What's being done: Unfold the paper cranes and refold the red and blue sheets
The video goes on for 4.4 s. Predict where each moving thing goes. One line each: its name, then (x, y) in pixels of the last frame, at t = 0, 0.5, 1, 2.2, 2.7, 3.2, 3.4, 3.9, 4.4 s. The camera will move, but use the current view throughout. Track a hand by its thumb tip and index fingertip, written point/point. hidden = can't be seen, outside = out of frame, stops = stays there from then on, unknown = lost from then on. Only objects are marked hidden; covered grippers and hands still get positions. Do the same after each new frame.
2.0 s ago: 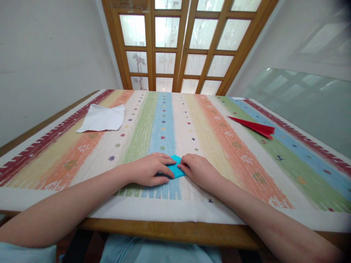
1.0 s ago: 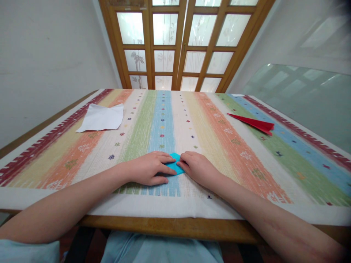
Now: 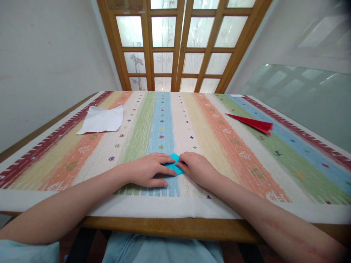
blue origami paper: (173, 165) (174, 164) (175, 164) (177, 165) (179, 165) (174, 168) (174, 168) (167, 171) (171, 163)
left hand: (168, 188)/(178, 176) (169, 194)/(179, 173) (170, 194)/(178, 174) (169, 193)/(178, 173) (172, 183)/(177, 173) (172, 170)/(175, 160) (172, 174)/(178, 159) (165, 156)/(169, 155) (165, 147)/(158, 150)
right hand: (179, 164)/(183, 167) (177, 164)/(183, 167) (178, 164)/(182, 165) (200, 159)/(191, 145) (205, 172)/(196, 165) (194, 165)/(190, 165) (193, 157)/(192, 159) (193, 158)/(200, 170) (180, 167)/(183, 154)

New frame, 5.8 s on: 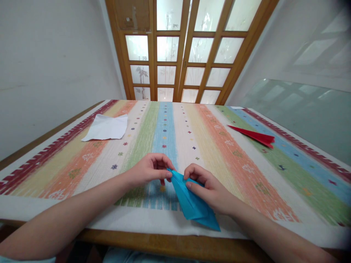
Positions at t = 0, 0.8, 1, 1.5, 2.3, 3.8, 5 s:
blue origami paper: (191, 202) (190, 200) (192, 197) (191, 196) (180, 141) (176, 171) (175, 179)
left hand: (173, 176)/(172, 170) (177, 178)/(177, 173) (177, 176)/(175, 174) (174, 170)/(169, 180) (162, 150)/(160, 159) (175, 170)/(175, 167) (167, 176)/(172, 179)
right hand: (186, 184)/(185, 182) (187, 187)/(182, 184) (183, 183)/(180, 175) (184, 188)/(179, 179) (211, 148)/(210, 151) (183, 172)/(183, 155) (184, 179)/(181, 181)

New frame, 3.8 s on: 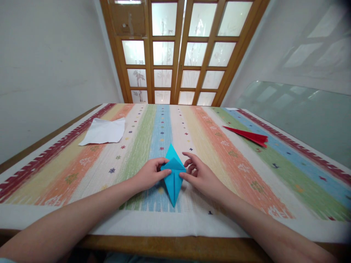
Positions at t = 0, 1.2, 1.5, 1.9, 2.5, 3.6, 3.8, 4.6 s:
blue origami paper: (174, 173) (173, 181) stops
left hand: (173, 172)/(173, 168) (165, 179)/(170, 181) (165, 181)/(170, 183) (166, 185)/(171, 185) (163, 189)/(163, 186) (165, 184)/(166, 183) (164, 180)/(167, 182) (163, 177)/(171, 178)
right hand: (180, 174)/(180, 157) (182, 180)/(178, 183) (182, 181)/(178, 184) (181, 183)/(179, 185) (182, 183)/(186, 187) (183, 182)/(186, 186) stops

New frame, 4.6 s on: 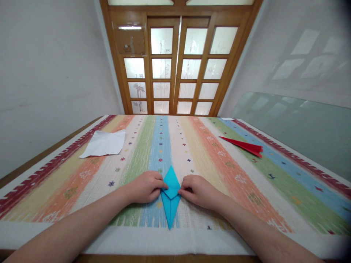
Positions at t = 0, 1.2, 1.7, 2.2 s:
left hand: (161, 190)/(169, 191) (165, 185)/(170, 184) (165, 185)/(171, 186) (168, 188)/(170, 185)
right hand: (179, 193)/(184, 196) (178, 190)/(173, 187) (179, 190)/(181, 193) (180, 194)/(181, 195)

